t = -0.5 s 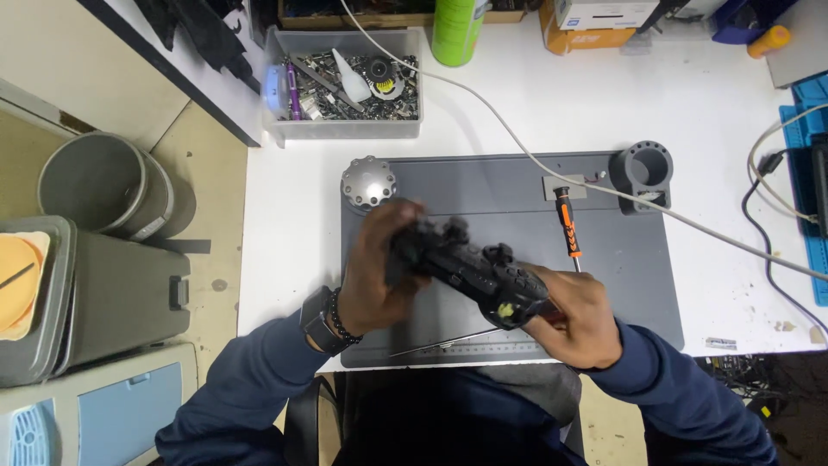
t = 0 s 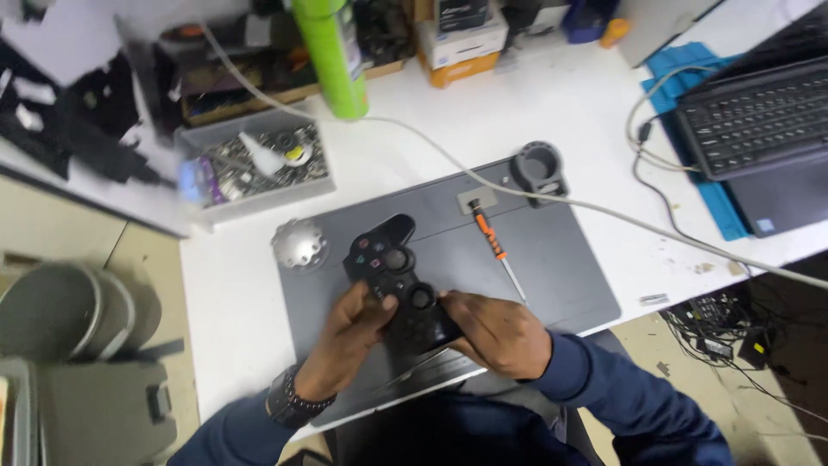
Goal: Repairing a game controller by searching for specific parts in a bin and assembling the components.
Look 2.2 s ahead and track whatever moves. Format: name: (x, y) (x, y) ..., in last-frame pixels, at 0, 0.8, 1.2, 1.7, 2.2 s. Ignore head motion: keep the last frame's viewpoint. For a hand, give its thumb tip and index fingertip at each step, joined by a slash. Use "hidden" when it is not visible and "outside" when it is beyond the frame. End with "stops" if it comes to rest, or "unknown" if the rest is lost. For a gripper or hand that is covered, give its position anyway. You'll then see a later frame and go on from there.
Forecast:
black game controller: (402, 282) (417, 323) (414, 323) (422, 320) (423, 316)
left hand: (392, 302)/(388, 298) (393, 324)/(396, 321) (367, 308)/(375, 336) (401, 326)/(396, 332) (406, 320)/(404, 293)
right hand: (446, 343)/(444, 299) (453, 309)/(434, 307) (454, 305)/(435, 302) (455, 309)/(441, 300) (445, 325)/(450, 316)

